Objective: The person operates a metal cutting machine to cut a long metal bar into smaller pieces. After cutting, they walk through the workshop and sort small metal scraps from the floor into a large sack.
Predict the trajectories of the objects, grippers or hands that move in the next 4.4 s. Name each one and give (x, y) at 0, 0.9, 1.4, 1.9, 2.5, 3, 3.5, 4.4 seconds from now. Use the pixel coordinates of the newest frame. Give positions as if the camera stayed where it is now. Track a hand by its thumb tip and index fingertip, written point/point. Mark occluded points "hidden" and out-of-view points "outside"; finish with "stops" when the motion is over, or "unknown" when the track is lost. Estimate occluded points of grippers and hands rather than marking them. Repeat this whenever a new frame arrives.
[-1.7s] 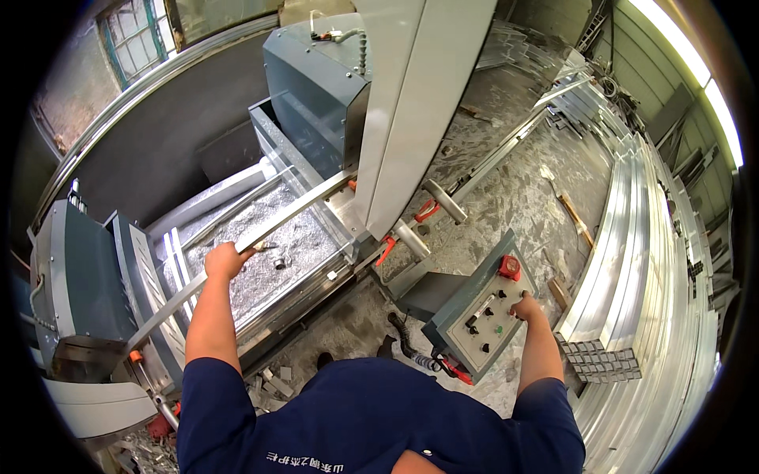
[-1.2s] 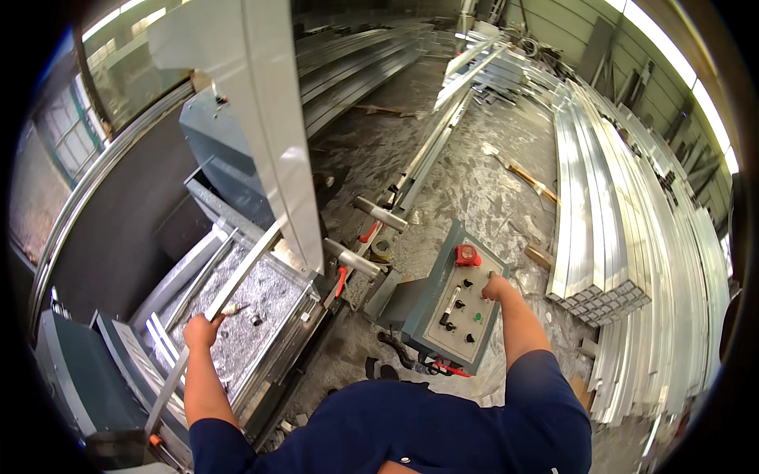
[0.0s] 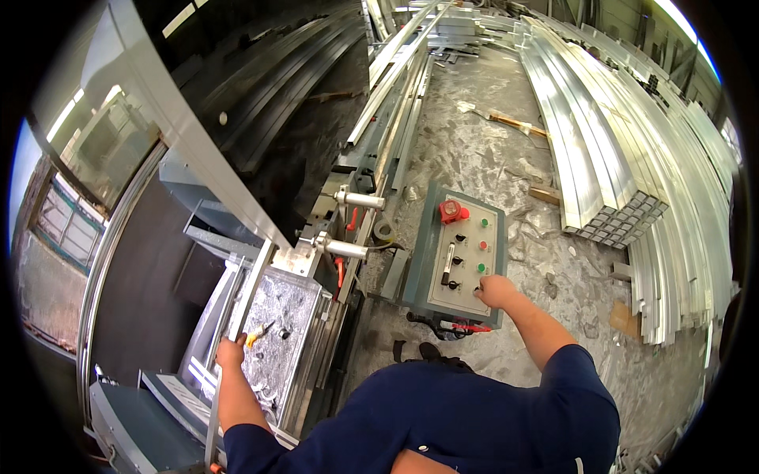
long square aluminum tube: (234, 332) (229, 329) (243, 345) (339, 387) (356, 387) (386, 375) (501, 358) (665, 328)
left hand: (245, 336)/(228, 341) (224, 351)/(220, 345) (246, 414)/(238, 409) (355, 451)/(350, 453) (361, 428)/(354, 435) (377, 409)/(368, 405) (486, 372)/(479, 365) (652, 329)/(651, 325)
right hand: (477, 294)/(486, 293) (483, 289)/(492, 288) (485, 254)/(487, 245) (497, 264)/(486, 249) (529, 338)/(532, 326) (534, 436)/(537, 435) (564, 443)/(563, 444) (590, 459)/(583, 459)

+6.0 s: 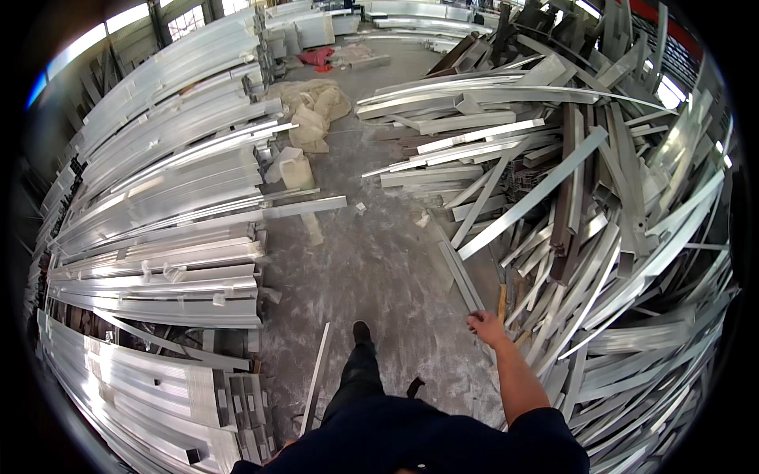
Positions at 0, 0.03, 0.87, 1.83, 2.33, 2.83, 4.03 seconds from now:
long square aluminum tube: (314, 385) (314, 378) (320, 185) (304, 105) (316, 88) (324, 56) (359, 37)
left hand: (307, 442)/(299, 443) (308, 437)/(299, 439) (315, 217)/(308, 222) (299, 119)/(299, 120) (314, 90)/(312, 92) (314, 64)/(311, 66) (352, 39)/(351, 39)
right hand: (470, 321)/(471, 321) (467, 309)/(468, 311) (442, 174)/(446, 179) (392, 107)/(397, 111) (373, 68)/(376, 72) (380, 72)/(380, 76) (393, 48)/(393, 50)

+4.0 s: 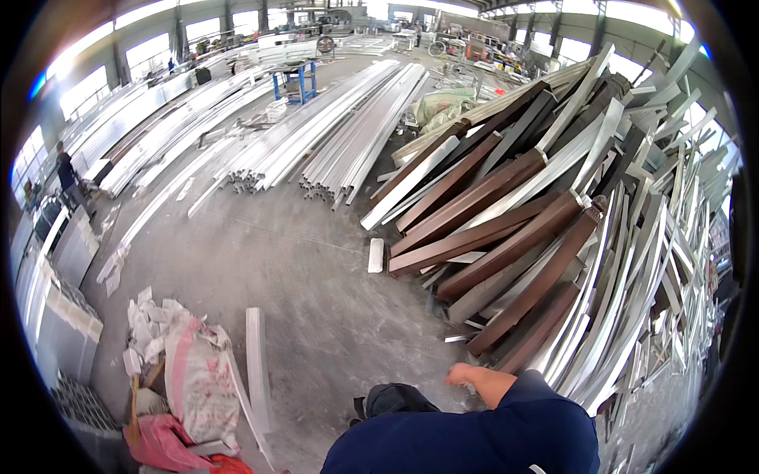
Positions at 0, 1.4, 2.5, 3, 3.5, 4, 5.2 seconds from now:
long square aluminum tube: (253, 421) (214, 206) (306, 146) (318, 121) (327, 111) (356, 109) (360, 111)
left hand: (274, 458)/(273, 461) (212, 235)/(212, 238) (296, 155)/(295, 156) (307, 133)/(305, 133) (317, 119)/(315, 118) (342, 116)/(339, 116) (360, 113)/(358, 114)
right hand: (444, 383)/(450, 383) (351, 259)/(355, 266) (385, 175)/(386, 181) (411, 155)/(412, 161) (415, 162)/(414, 166) (425, 152)/(424, 158) (431, 108)/(432, 111)

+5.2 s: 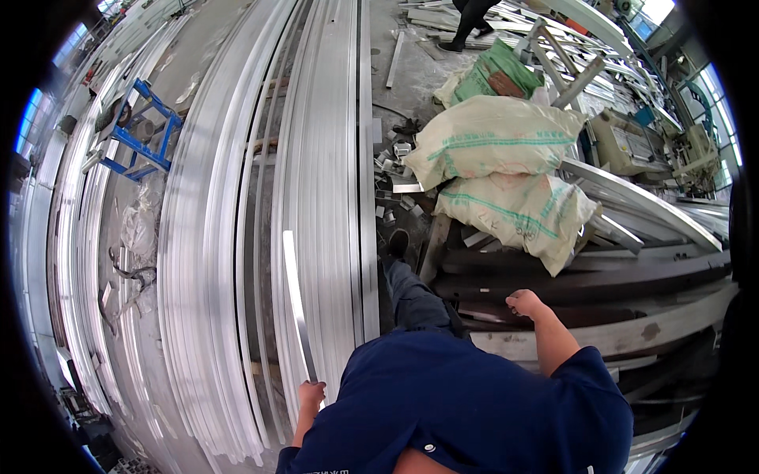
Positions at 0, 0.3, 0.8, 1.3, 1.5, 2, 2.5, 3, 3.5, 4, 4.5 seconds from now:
long square aluminum tube: (300, 326) (288, 270) (284, 182) (301, 93) (305, 69) (348, 34) (398, 3) outside outside (503, 2) (538, 24)
left hand: (323, 384)/(317, 384) (314, 334)/(307, 336) (298, 233)/(292, 238) (302, 120)/(296, 127) (301, 93)/(295, 99) (330, 50)/(324, 52) (378, 13)/(370, 13) outside outside outside (518, 13)/(516, 13)
right hand: (507, 301)/(507, 304) (488, 240)/(489, 244) (479, 173)/(481, 178) (505, 123)/(507, 130) (516, 96)/(515, 105) (450, 107)/(454, 117) (465, 48)/(466, 56) (466, 55)/(464, 62) (464, 33)/(458, 35) (508, 41)/(504, 41) (527, 41)/(523, 42)

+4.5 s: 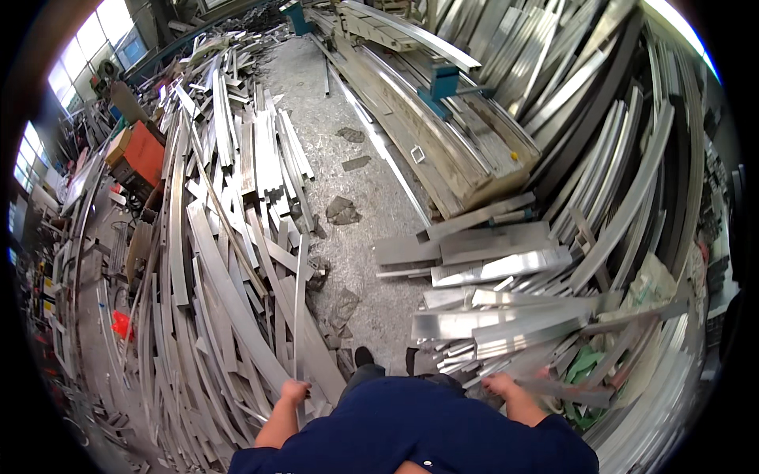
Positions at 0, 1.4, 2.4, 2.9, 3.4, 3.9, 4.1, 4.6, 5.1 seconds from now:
long square aluminum tube: (299, 326) (273, 148) (290, 75) (284, 66) (281, 63) (293, 62) (303, 63) (331, 71) (360, 90)
red tape measure: hidden hidden hidden hidden hidden hidden hidden (332, 88) (296, 115)
left hand: (309, 386)/(309, 389) (269, 170)/(266, 174) (273, 76)/(269, 77) (278, 64)/(275, 64) (278, 63)/(275, 63) (286, 60)/(282, 61) (290, 61)/(287, 61) (324, 65)/(323, 66) (352, 76)/(354, 76)
right hand: (481, 380)/(483, 384) (372, 110)/(379, 113) (365, 63)/(373, 64) (372, 73)/(377, 76) (372, 77)/(376, 81) (372, 72)/(375, 75) (368, 63)/(370, 64) (328, 83)/(332, 88) (293, 113)/(293, 120)

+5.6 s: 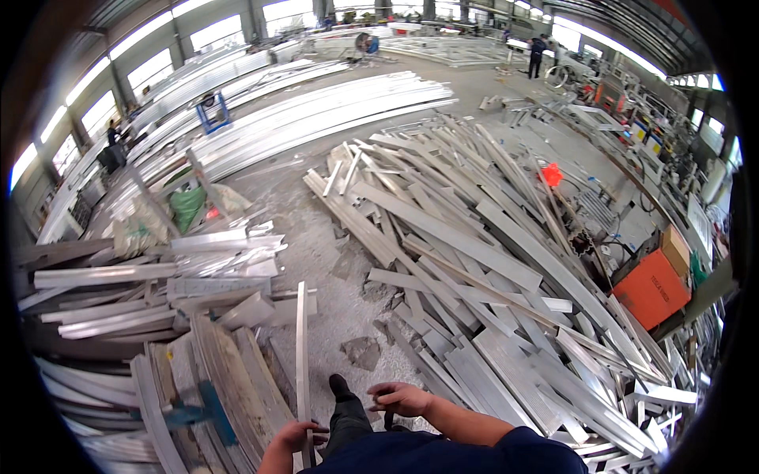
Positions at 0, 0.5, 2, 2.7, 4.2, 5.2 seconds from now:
long square aluminum tube: (302, 373) (307, 283) (288, 167) (248, 154) (216, 165) (213, 172)
red tape measure: (379, 399) (272, 322) (312, 170) (294, 135) (230, 131) (205, 134)
left hand: (314, 424)/(318, 424) (288, 336)/(298, 346) (278, 184)/(274, 197) (248, 164)/(247, 171) (219, 159)/(219, 164) (212, 168)/(216, 170)
right hand: (379, 398)/(367, 393) (284, 322)/(276, 325) (306, 167)/(310, 173) (291, 132)/(291, 139) (225, 133)/(227, 134) (202, 137)/(204, 138)

